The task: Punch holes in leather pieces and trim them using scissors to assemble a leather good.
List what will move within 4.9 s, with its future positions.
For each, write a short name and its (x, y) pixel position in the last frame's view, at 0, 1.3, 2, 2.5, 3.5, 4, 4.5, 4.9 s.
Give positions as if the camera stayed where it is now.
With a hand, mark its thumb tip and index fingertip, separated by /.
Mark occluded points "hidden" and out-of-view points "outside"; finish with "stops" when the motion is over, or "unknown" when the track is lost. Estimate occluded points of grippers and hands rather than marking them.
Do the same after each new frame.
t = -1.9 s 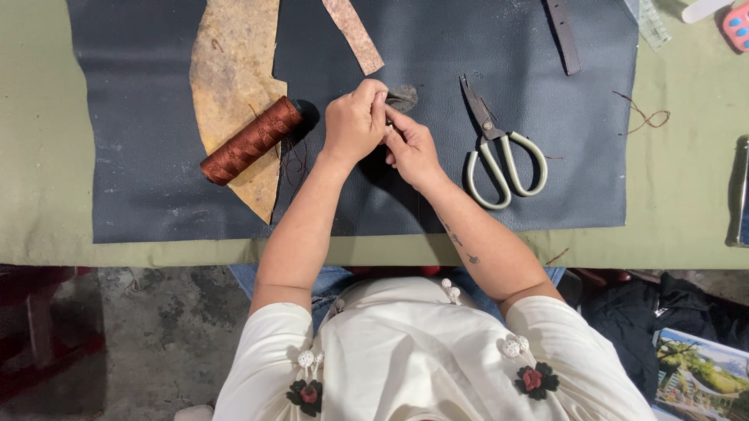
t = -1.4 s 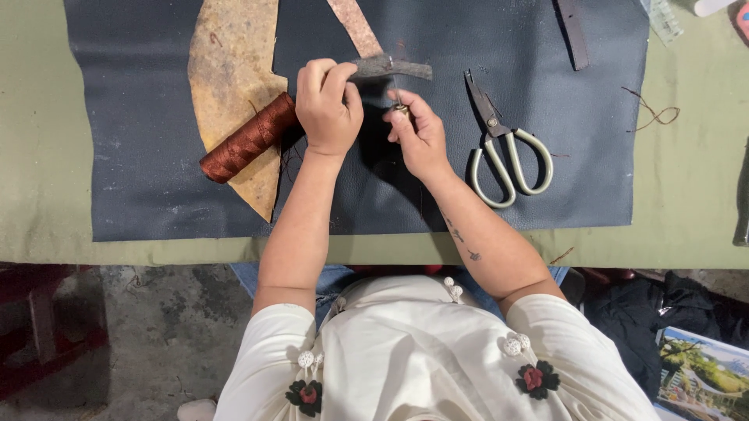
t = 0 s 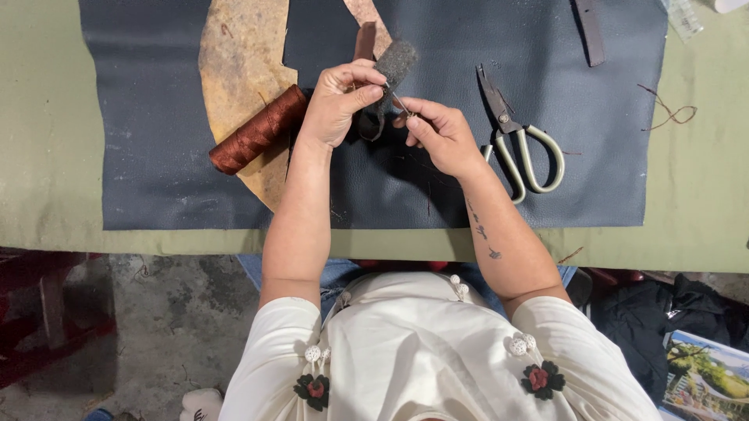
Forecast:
brown leather strap with grey backing: (377, 108) (394, 114) (383, 119) (402, 130) (400, 125) (401, 125) (395, 135) (391, 142)
left hand: (385, 91)/(383, 83) (402, 94)/(398, 96) (396, 94)/(391, 94) (407, 98)/(398, 96) (406, 95)/(410, 94) (403, 96)/(407, 94) (391, 83)/(399, 84) (383, 82)/(387, 81)
right hand: (409, 121)/(397, 101) (409, 123)/(405, 125) (406, 131)/(394, 136) (414, 117)/(413, 135) (415, 115)/(410, 100) (412, 118)/(405, 101) (404, 117)/(399, 93) (406, 116)/(399, 93)

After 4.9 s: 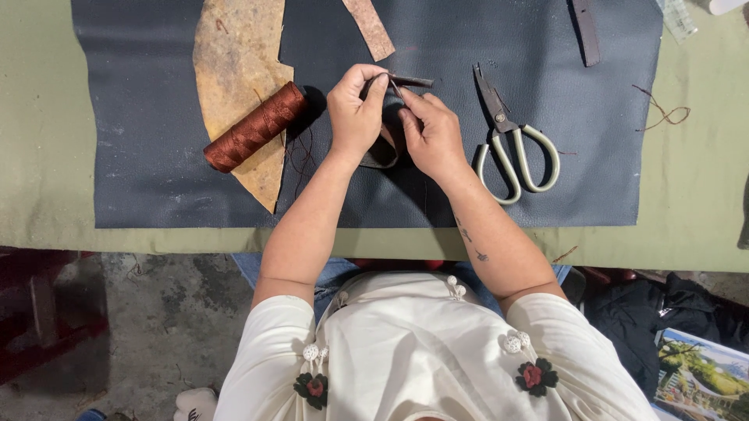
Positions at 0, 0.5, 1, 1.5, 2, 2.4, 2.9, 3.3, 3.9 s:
brown leather strap with grey backing: (390, 138) (380, 135) (391, 143) (396, 145) (389, 138) (395, 139) (487, 76) (447, 92) (410, 69)
wooden-handled awl: (405, 105) (413, 142) (431, 137) (433, 135) (446, 128) (444, 130) (519, 106) (448, 123) (432, 124)
left hand: (382, 77)/(386, 76) (371, 67)/(376, 70) (400, 84)/(408, 83) (411, 91)/(416, 86) (393, 79)/(396, 79) (405, 91)/(406, 96) (396, 85)/(404, 81) (429, 135)/(446, 143) (401, 94)/(404, 56)
right hand: (404, 111)/(398, 88) (398, 119)/(394, 92) (419, 97)/(411, 92) (425, 94)/(430, 98) (451, 85)/(448, 95) (427, 94)/(425, 79) (560, 65)/(570, 54) (463, 100)/(461, 76) (419, 110)/(405, 100)

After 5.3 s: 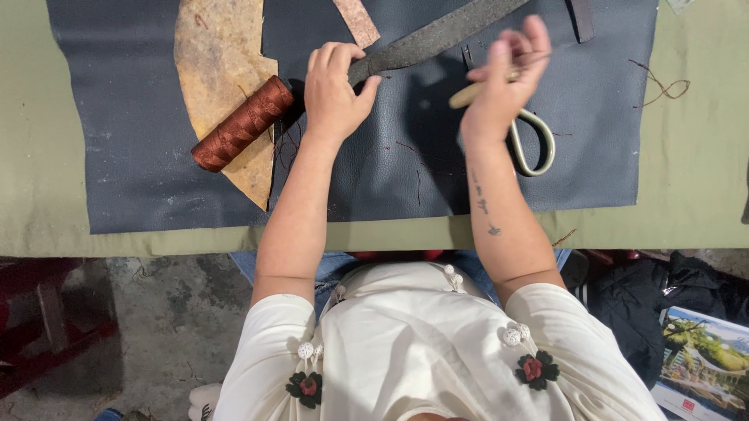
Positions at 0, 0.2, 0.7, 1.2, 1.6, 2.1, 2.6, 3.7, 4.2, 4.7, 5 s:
brown leather strap with grey backing: (431, 40) (425, 37) (411, 23) (408, 61) (406, 62) (403, 67) (405, 73) (399, 72) (405, 61) stops
wooden-handled awl: (477, 90) (421, 79) (379, 101) (383, 101) (384, 99) (386, 101) (383, 103) (381, 99) (389, 90) stops
left hand: (377, 78)/(360, 59) (351, 74)/(344, 61) (326, 48)/(328, 53) (330, 56)/(335, 64) (327, 57)/(335, 66) (328, 59)/(340, 59) (333, 67)/(341, 69) (329, 57)/(343, 61) (365, 65)/(375, 47) (357, 57)/(362, 62) (352, 52)/(355, 60)
right hand: (500, 44)/(533, 23) (401, 86)/(419, 43) (377, 109)/(371, 90) (379, 109)/(374, 86) (381, 108)/(377, 85) (382, 109)/(378, 86) (382, 111)/(375, 89) (382, 102)/(370, 86) (387, 96)/(380, 82) stops

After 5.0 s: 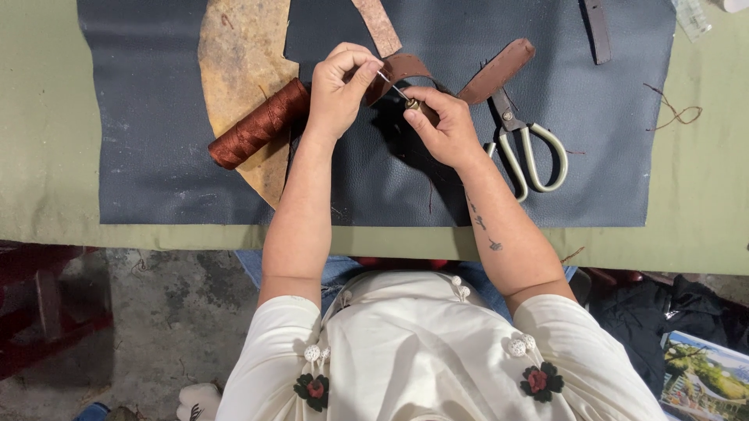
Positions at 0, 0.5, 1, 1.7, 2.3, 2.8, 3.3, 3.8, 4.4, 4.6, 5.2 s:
wooden-handled awl: (413, 105) (415, 104) (411, 101) (411, 101) (410, 103) (409, 105) (413, 108) (413, 110) (409, 112) (407, 111) (418, 138)
left hand: (377, 62)/(378, 70) (373, 58)/(375, 70) (373, 58)/(374, 70) (390, 69)/(392, 63) (387, 66)/(389, 65) (386, 68)/(390, 65) (393, 80)/(396, 74) (397, 86)/(401, 82) (387, 82)/(394, 84) (380, 75)/(385, 83) (380, 73)/(385, 80)

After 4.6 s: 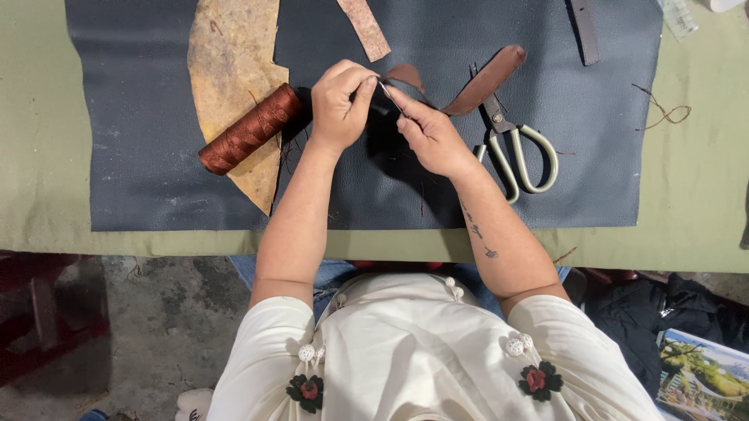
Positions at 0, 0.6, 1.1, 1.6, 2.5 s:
brown leather strap with grey backing: (421, 91) (426, 89) (405, 82) (410, 81) (405, 99)
wooden-handled awl: (401, 112) (413, 140) (425, 128) (427, 123) (438, 113)
left hand: (374, 77)/(379, 85) (374, 75)/(379, 83) (378, 76)/(384, 82) (390, 77)/(383, 84) (394, 89)/(400, 77)
right hand: (403, 119)/(388, 87) (401, 118)/(385, 98) (419, 101)/(406, 102) (410, 101)/(404, 98) (416, 99)/(417, 92)

